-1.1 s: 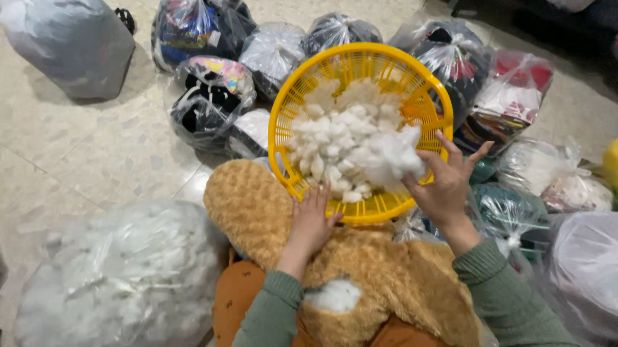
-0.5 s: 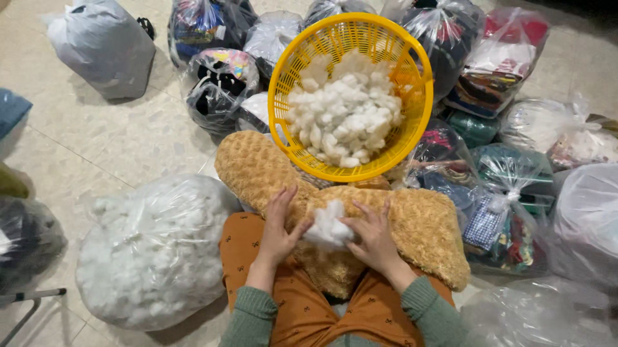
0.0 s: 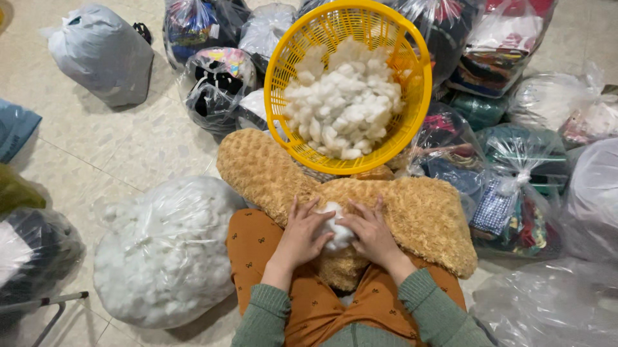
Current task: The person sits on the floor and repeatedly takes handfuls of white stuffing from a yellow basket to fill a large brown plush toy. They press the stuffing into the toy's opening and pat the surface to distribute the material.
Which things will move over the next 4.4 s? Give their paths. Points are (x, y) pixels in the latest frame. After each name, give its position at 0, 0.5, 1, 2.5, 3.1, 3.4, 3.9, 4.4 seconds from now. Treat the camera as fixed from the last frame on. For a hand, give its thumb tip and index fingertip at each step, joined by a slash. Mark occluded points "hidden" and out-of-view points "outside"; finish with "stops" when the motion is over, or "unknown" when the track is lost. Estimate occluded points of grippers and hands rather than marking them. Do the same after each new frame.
large brown plush toy: (346, 207) (343, 208) (342, 207) (334, 206) (332, 202) (335, 203) (330, 203) (335, 201)
left hand: (334, 236)/(335, 215) (334, 242)/(333, 226) (328, 225)/(325, 222) (311, 206)/(317, 188) (323, 214)/(312, 174) (328, 209)/(313, 175) (316, 204)/(312, 173) (321, 209)/(310, 172)
right hand: (351, 238)/(337, 222) (351, 238)/(343, 218) (340, 227)/(349, 225) (337, 219)/(338, 181) (330, 210)/(333, 168) (351, 196)/(347, 179) (328, 211)/(337, 165) (353, 189)/(344, 172)

